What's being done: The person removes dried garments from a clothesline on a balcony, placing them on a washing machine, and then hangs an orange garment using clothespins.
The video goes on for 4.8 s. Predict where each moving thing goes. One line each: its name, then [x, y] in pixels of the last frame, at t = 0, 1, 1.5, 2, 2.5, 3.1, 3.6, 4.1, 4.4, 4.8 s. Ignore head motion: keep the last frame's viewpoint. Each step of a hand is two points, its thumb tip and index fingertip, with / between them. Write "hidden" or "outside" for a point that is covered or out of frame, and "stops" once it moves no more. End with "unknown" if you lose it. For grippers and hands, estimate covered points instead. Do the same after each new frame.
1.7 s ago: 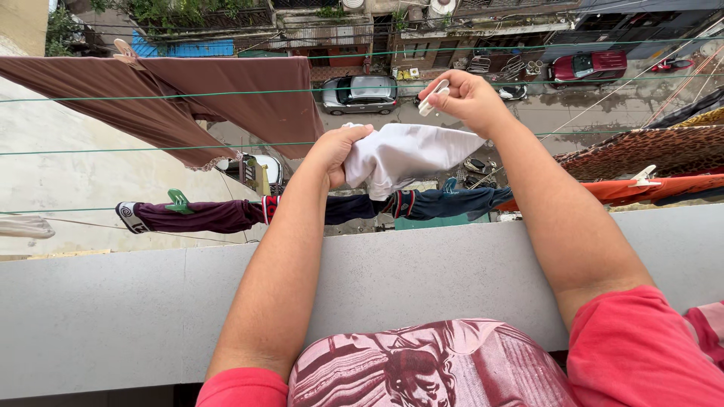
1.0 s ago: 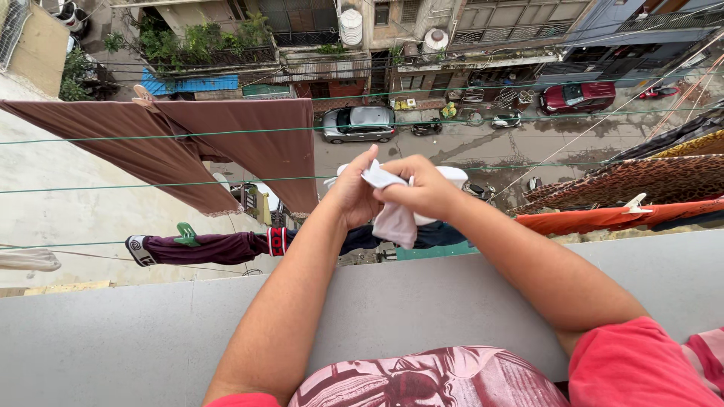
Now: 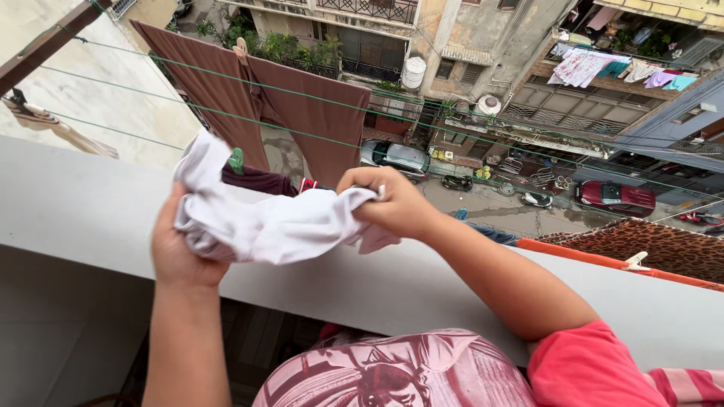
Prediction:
white tank top: [277, 220] outside outside outside outside outside outside outside outside hidden
white clothespin: [381, 192] outside outside outside hidden hidden hidden hidden hidden hidden
right hand: [354, 210]/[345, 207] outside outside outside outside outside outside outside outside [236, 391]/[226, 384]

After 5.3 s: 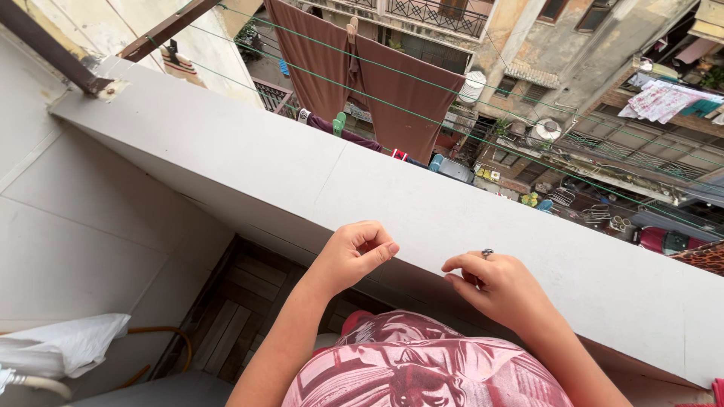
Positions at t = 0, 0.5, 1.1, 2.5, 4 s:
mauve leggings: [362, 85] [362, 85] [362, 85] [362, 85] [407, 91]
beige clothespin: [352, 28] [352, 28] [352, 28] [416, 58] hidden
left hand: [396, 248]/[384, 258] [325, 143]/[320, 159] [297, 23]/[299, 23] [306, 46]/[310, 47] [306, 54]/[310, 55]
right hand: [451, 281]/[447, 271] [416, 198]/[413, 185] [373, 58]/[377, 55] [412, 66]/[419, 47] [507, 97]/[512, 98]

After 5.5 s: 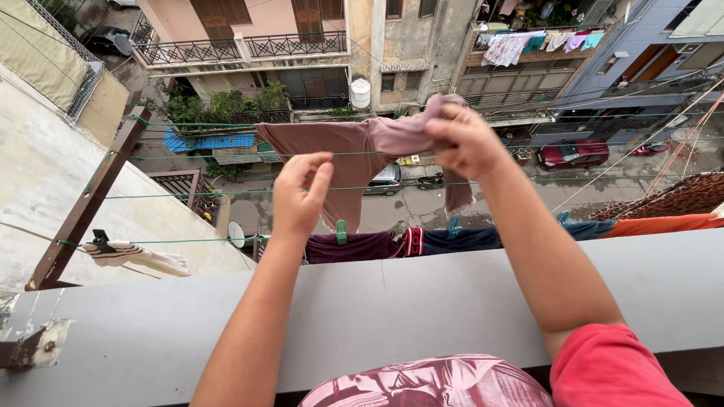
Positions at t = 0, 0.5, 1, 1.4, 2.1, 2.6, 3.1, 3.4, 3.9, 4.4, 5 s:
mauve leggings: [368, 153] [371, 178] [392, 198] [403, 189] [391, 200] [392, 206] [393, 202] [315, 219] [161, 391] outside outside
beige clothespin: hidden [428, 270] [439, 189] [451, 114] [428, 169] [416, 198] hidden hidden hidden hidden hidden
left hand: [328, 169]/[323, 156] [405, 203]/[398, 197] [373, 167]/[372, 165] [434, 168]/[425, 152] [363, 171]/[333, 156] [376, 186]/[389, 187] [397, 193]/[358, 156] [276, 198]/[281, 173] outside outside unknown
right hand: [432, 123]/[430, 120] [405, 301]/[408, 282] [419, 155]/[408, 146] [421, 128]/[420, 116] [421, 189]/[408, 192] [403, 224]/[395, 212] [412, 158]/[407, 148] [401, 203]/[384, 116] [346, 241]/[330, 236] outside unknown

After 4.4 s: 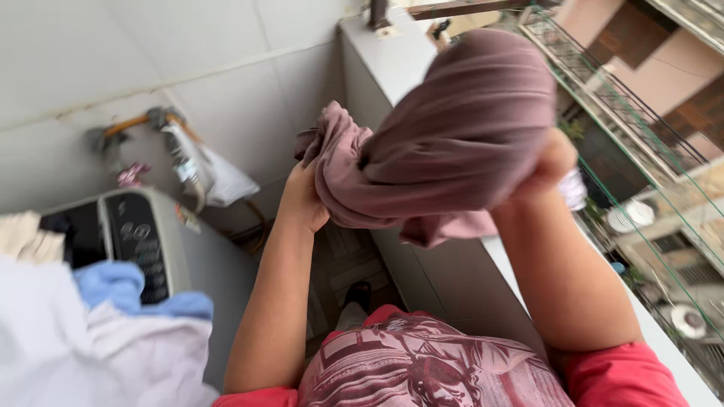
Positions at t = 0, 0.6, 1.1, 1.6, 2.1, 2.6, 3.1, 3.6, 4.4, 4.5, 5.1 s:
mauve leggings: [436, 153] outside outside outside outside outside outside outside outside outside outside
left hand: [321, 148]/[332, 136] outside outside outside [155, 282]/[145, 258] [61, 266]/outside [99, 277]/[34, 260] [101, 278]/[37, 263] [10, 293]/outside outside outside
right hand: [497, 136]/[471, 119] outside unknown

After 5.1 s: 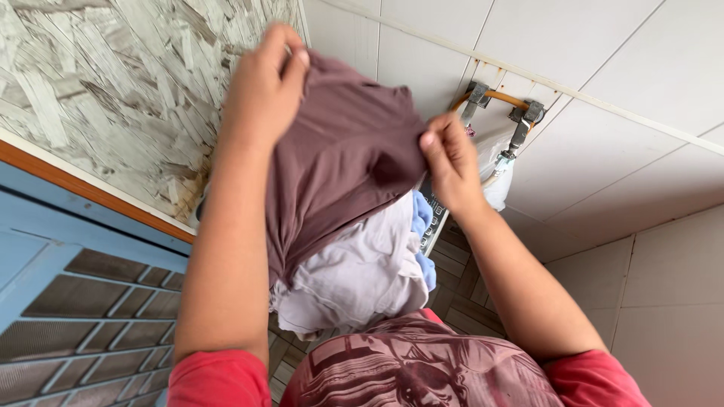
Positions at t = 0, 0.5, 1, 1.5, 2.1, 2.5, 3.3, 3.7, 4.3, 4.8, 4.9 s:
mauve leggings: [339, 158] [318, 193] [305, 206] [294, 229] [211, 290] outside outside outside outside [331, 310] [350, 284]
left hand: [300, 57]/[295, 57] [360, 227]/[362, 194] [328, 262]/[320, 258] [252, 201]/[244, 194] [78, 350]/[64, 363] outside outside outside outside [221, 168]/[197, 121] [276, 209]/[264, 181]
right hand: [424, 136]/[428, 142] [414, 208]/[430, 187] [347, 211]/[366, 214] [347, 237]/[360, 214] [284, 230]/[280, 229] [170, 307]/[183, 289] [177, 361]/[179, 351] [115, 396]/[134, 371] outside [470, 175]/[491, 130] [492, 214]/[510, 174]

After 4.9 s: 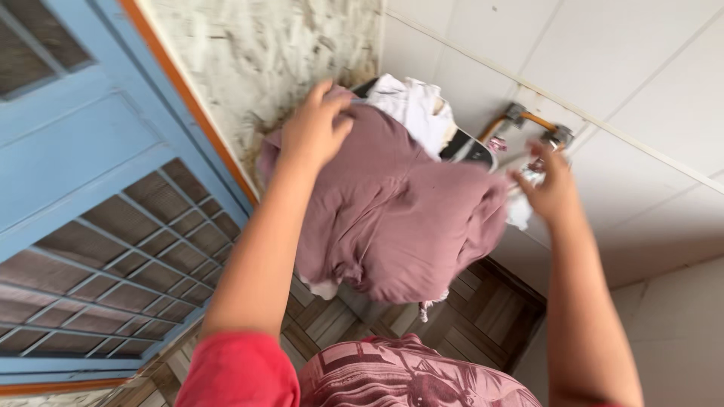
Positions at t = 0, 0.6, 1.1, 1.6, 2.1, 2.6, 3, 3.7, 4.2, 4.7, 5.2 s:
mauve leggings: [385, 209] [385, 209] [364, 188] [368, 205] [371, 210] [298, 281] [216, 219] [378, 165] [378, 165] [378, 165] hidden
left hand: [346, 128]/[343, 104] [408, 221]/[398, 202] [314, 259]/[306, 273] [356, 273]/[352, 281] [349, 272]/[343, 273] [78, 371]/[91, 337] outside [410, 247]/[405, 228] [497, 279]/[500, 246] [488, 285]/[506, 254] [537, 366]/[569, 349]
right hand: [510, 173]/[529, 143] [500, 261]/[503, 244] [436, 177]/[439, 157] [437, 156]/[439, 158] [389, 142]/[382, 140] [318, 207]/[311, 216] [333, 54]/[335, 52] [503, 265]/[504, 258] [537, 271]/[542, 256] [588, 293]/[591, 288] outside

